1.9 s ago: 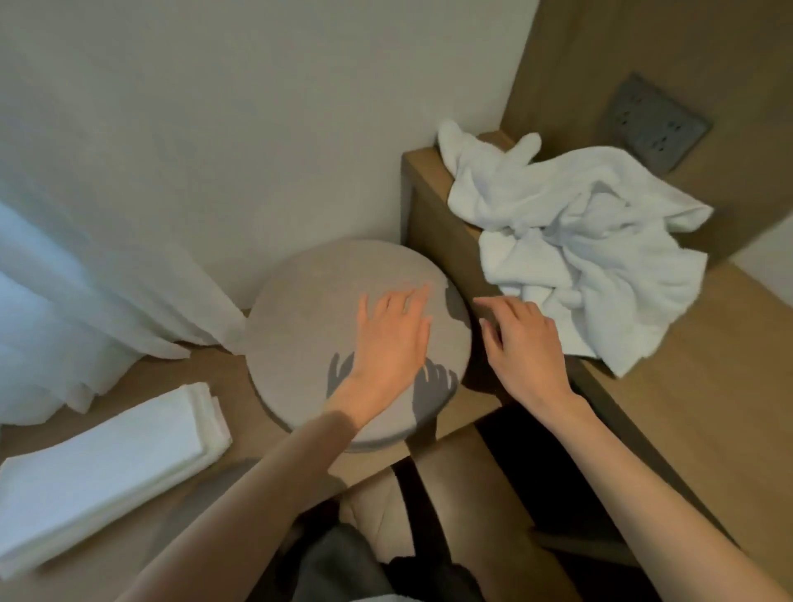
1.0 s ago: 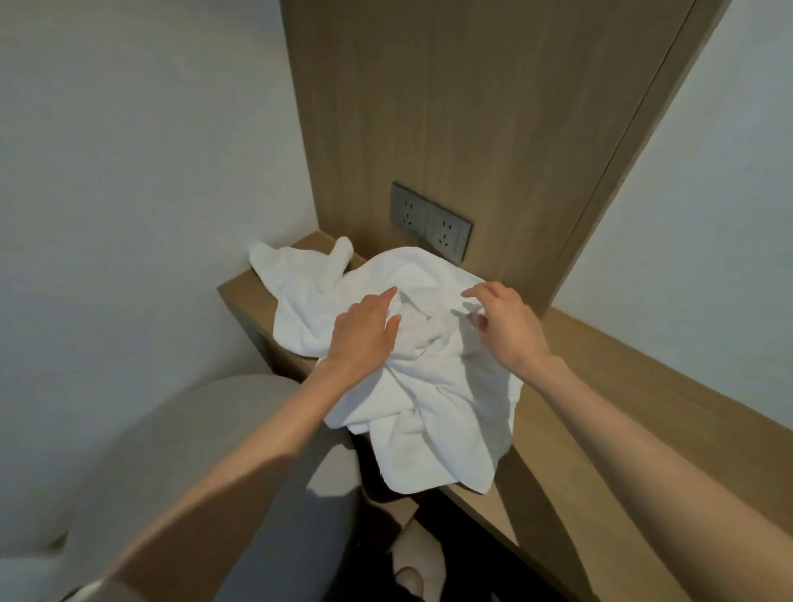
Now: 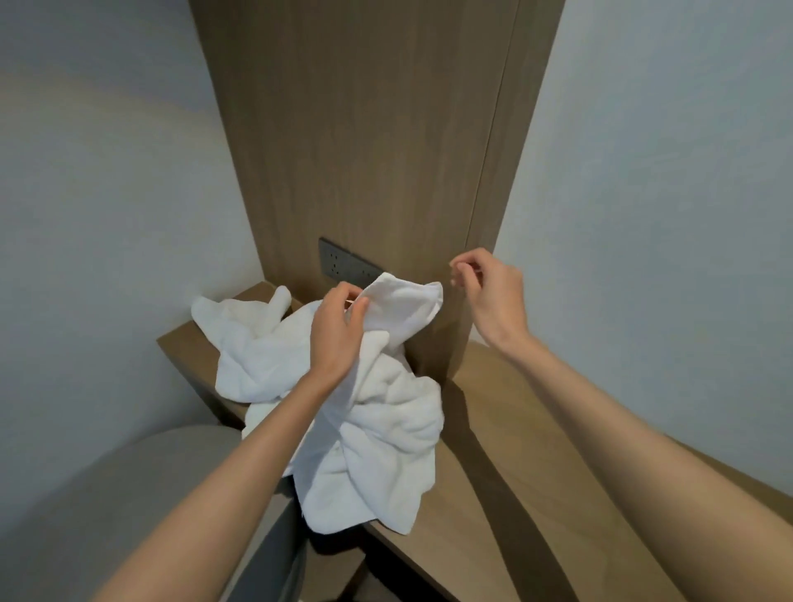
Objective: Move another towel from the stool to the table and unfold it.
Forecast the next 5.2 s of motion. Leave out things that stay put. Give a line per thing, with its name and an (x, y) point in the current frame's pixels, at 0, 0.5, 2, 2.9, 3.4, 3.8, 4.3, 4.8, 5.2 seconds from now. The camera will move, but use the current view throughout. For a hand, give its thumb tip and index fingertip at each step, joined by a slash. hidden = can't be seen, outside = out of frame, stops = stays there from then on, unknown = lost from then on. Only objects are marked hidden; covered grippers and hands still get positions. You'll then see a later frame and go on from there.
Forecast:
white hand towel with a small label: (382, 410) (378, 413) (498, 401) outside (763, 501) (727, 493) (684, 445) (666, 458) (761, 357)
left hand: (365, 295)/(365, 303) (378, 297)/(379, 295) (479, 351)/(480, 356) (750, 524)/(776, 533) outside (676, 363)/(674, 369) (662, 246)/(673, 255) (587, 266)/(569, 285) (664, 214)/(650, 218)
right hand: (464, 264)/(451, 269) (406, 307)/(401, 285) (548, 330)/(552, 319) outside outside outside outside outside outside

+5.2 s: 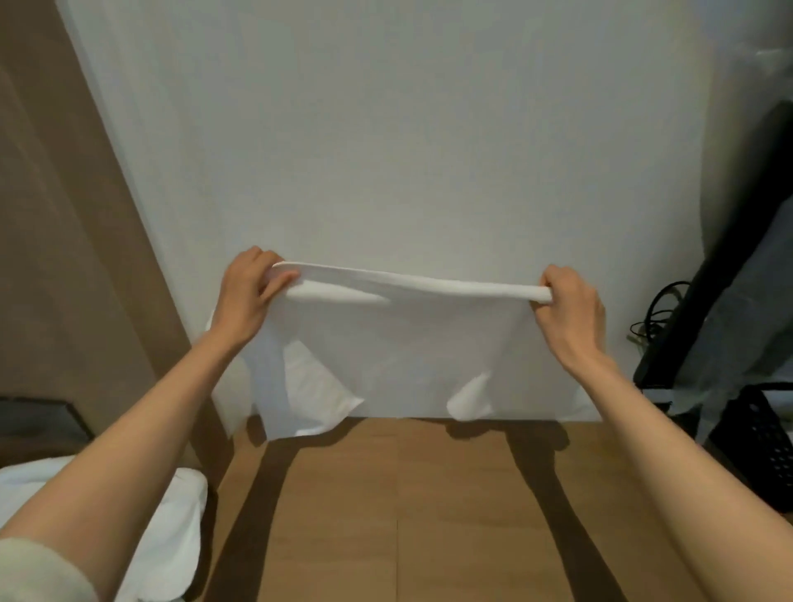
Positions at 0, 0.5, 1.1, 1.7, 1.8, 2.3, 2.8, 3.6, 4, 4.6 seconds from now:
white hand towel with a small label: (409, 348) (422, 486) (439, 546) (439, 546) (439, 546) (428, 541) (418, 528) (421, 530) (416, 540) (404, 558)
left hand: (286, 272)/(280, 277) (345, 506)/(306, 523) (333, 543)/(334, 530) (306, 469)/(311, 451) (309, 470)/(310, 450) (293, 448)/(271, 446) (295, 438)/(298, 430) (248, 514)/(273, 508) (255, 559)/(249, 521) (294, 559)/(291, 522)
right hand: (548, 300)/(545, 299) (518, 521)/(525, 513) (470, 551)/(471, 528) (359, 494)/(367, 463) (357, 492)/(368, 461) (361, 499)/(370, 462) (366, 501)/(370, 463) (334, 584)/(334, 529) outside/(339, 533) (336, 572)/(345, 515)

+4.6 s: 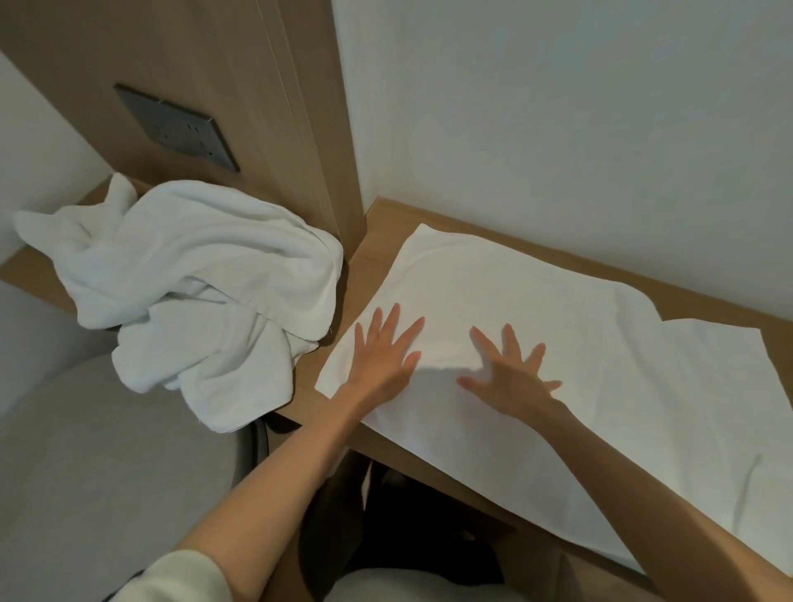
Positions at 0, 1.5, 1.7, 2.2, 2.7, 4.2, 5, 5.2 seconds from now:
left hand: (417, 348)/(419, 315) (490, 312)/(490, 294) (511, 311)/(513, 282) (451, 267)/(430, 239) (451, 313)/(446, 284) (396, 385)/(380, 348) (618, 334)/(615, 302) (620, 333)/(619, 299)
right hand: (456, 374)/(474, 328) (537, 323)/(544, 297) (529, 325)/(540, 298) (528, 323)/(540, 295) (531, 323)/(540, 296) (492, 395)/(501, 363) (698, 364)/(691, 342) (688, 362)/(687, 337)

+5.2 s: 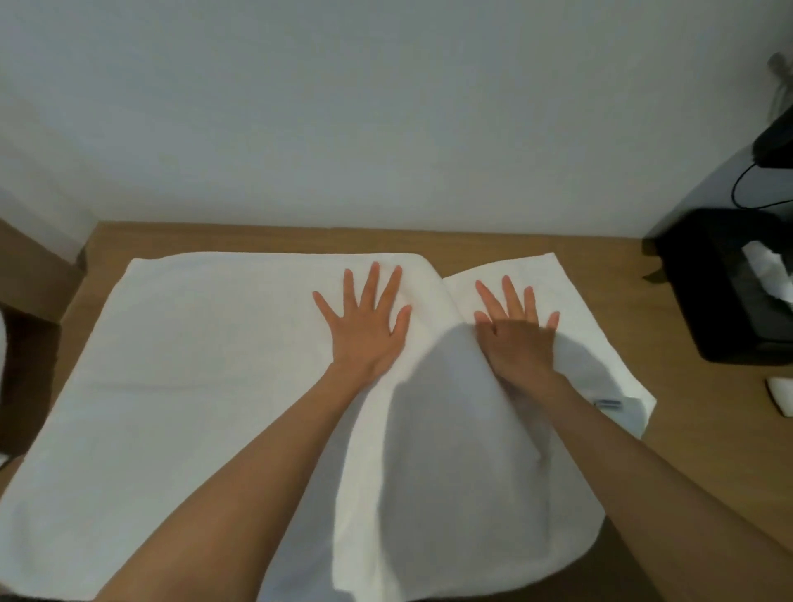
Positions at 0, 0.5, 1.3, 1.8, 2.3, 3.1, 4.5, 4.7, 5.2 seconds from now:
white hand towel with a small label: (341, 403) (373, 398) (362, 400) stops
left hand: (403, 303)/(394, 265) (398, 294)/(389, 262) (412, 286)/(409, 255) (433, 324)/(424, 283) (427, 376)/(417, 333) (447, 481)/(436, 422) (458, 359)/(449, 318) (458, 359)/(450, 318) (447, 298)/(448, 279)
right hand: (482, 311)/(478, 283) (543, 298)/(557, 272) (549, 285)/(563, 260) (496, 306)/(508, 270) (530, 388)/(543, 350) (481, 475)/(498, 427) (528, 339)/(528, 306) (570, 324)/(578, 294) (597, 275)/(585, 259)

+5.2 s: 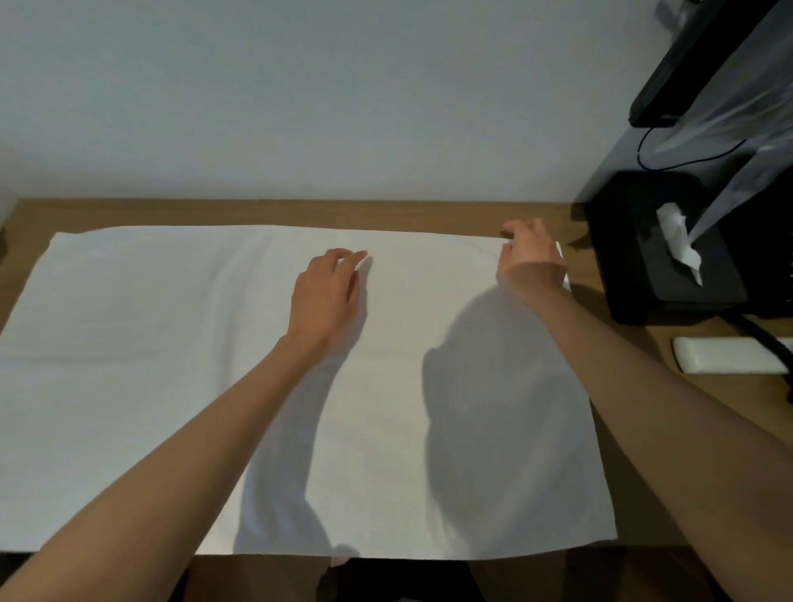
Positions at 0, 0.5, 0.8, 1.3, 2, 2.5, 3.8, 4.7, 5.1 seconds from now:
white hand towel with a small label: (304, 379) (307, 376) (300, 372) (284, 387) (294, 396) (299, 388) (174, 363) (220, 367) (216, 351)
left hand: (355, 268)/(360, 249) (369, 283)/(373, 260) (382, 324)/(386, 294) (459, 474)/(464, 432) (606, 545)/(584, 501) (544, 533)/(536, 516) outside outside outside
right hand: (514, 242)/(506, 225) (532, 253)/(539, 241) (504, 273)/(514, 270) (492, 322)/(501, 304) (521, 347)/(519, 338) (509, 346)/(506, 329) outside (12, 251)/(24, 225) (35, 342)/(44, 323)

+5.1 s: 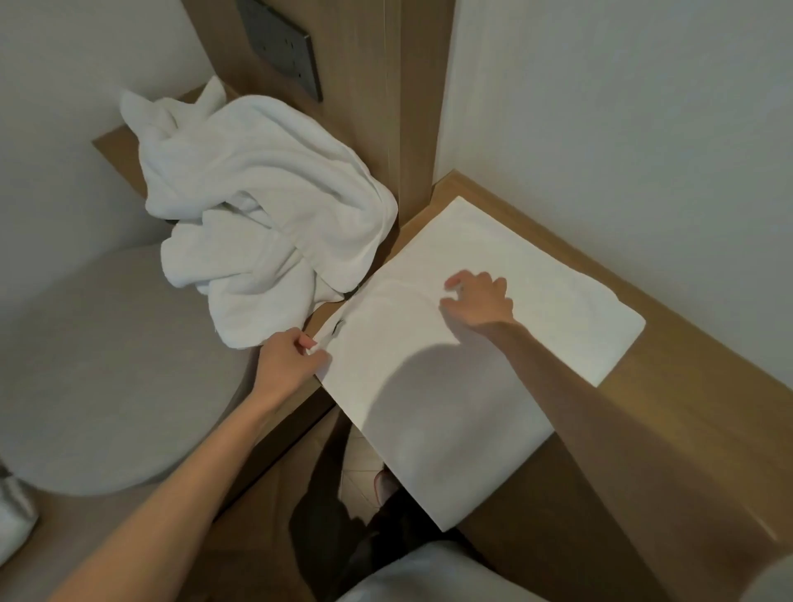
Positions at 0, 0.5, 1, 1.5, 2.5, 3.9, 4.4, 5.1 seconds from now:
white hand towel with a small label: (465, 348) (484, 361) (510, 379) (512, 396) (514, 424) (683, 477) outside outside
left hand: (326, 357)/(317, 356) (339, 366)/(332, 376) (367, 406)/(367, 419) (365, 424)/(355, 416) (418, 461)/(387, 454) (346, 207)/(384, 219) unknown
right hand: (447, 297)/(450, 282) (475, 452)/(478, 388) (524, 545)/(527, 484) (606, 561)/(602, 557) (624, 591)/(620, 578) outside unknown

